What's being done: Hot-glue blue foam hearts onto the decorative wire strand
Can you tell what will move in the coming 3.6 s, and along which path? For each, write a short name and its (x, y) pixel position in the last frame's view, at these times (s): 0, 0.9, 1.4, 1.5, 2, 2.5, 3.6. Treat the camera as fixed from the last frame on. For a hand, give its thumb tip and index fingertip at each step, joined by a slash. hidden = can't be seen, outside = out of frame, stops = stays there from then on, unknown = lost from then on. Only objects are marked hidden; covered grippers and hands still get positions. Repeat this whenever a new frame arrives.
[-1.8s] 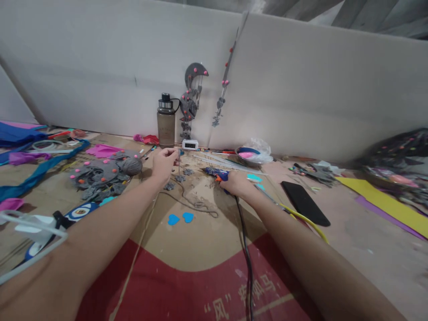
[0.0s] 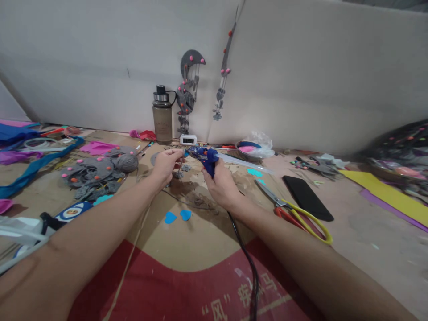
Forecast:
blue hot glue gun: (207, 158) (209, 159) (220, 163) (220, 163) hidden hidden hidden
small blue foam heart: (186, 153) (185, 153) (185, 151) (186, 151) (195, 154) (198, 155) (201, 159)
gray decorative strand: (178, 182) (178, 183) (181, 187) (182, 187) (170, 193) stops
left hand: (187, 151)/(183, 154) (185, 150)/(182, 154) (183, 150)/(183, 151) (184, 150)/(183, 151) (192, 154)/(193, 153) (195, 155)/(196, 154) (201, 155)/(201, 157)
right hand: (204, 169)/(206, 161) (205, 169)/(206, 160) (217, 167)/(221, 171) (217, 168)/(222, 173) (200, 163)/(208, 159) (204, 158)/(207, 158) (205, 157)/(200, 166)

